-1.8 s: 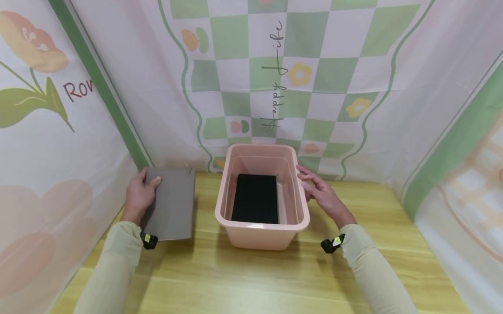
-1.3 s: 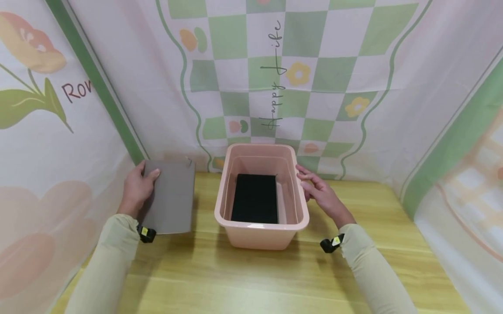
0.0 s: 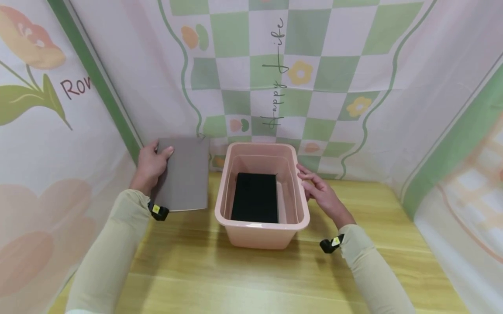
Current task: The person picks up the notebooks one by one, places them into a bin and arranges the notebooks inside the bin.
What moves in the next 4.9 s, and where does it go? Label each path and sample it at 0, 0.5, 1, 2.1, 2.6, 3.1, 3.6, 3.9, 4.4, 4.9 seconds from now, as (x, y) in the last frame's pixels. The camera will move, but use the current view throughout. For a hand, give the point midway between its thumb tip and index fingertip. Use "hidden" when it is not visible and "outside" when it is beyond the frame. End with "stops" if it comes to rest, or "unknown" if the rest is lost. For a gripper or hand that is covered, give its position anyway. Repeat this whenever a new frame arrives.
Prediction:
gray notebook: (182, 174) (194, 166) (204, 163) (224, 160) (234, 162) (239, 161) (245, 161) (247, 162) (252, 163) (257, 166)
left hand: (175, 142) (184, 137) (192, 137) (210, 132) (219, 132) (226, 131) (233, 130) (237, 131) (243, 131) (249, 133)

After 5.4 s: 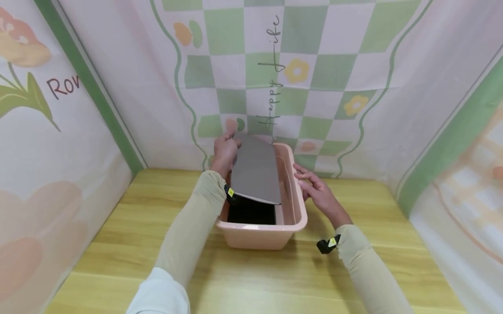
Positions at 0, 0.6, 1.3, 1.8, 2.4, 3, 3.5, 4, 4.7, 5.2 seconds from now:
gray notebook: (255, 167) (259, 170) (261, 177) (261, 180) (261, 180) (258, 185) (258, 189) (258, 188) (258, 189) (258, 196)
left hand: (247, 134) (252, 137) (257, 142) (258, 145) (257, 150) (256, 154) (252, 159) (253, 163) (253, 162) (255, 156)

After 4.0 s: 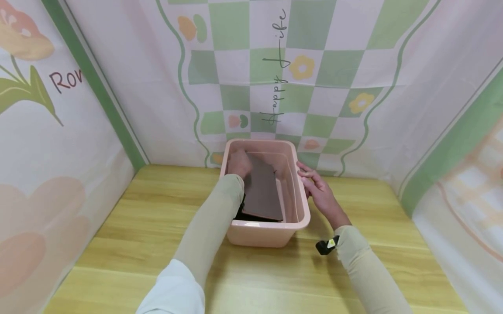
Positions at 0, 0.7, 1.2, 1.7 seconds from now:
left hand: (256, 161) (256, 160) (258, 154) (269, 150)

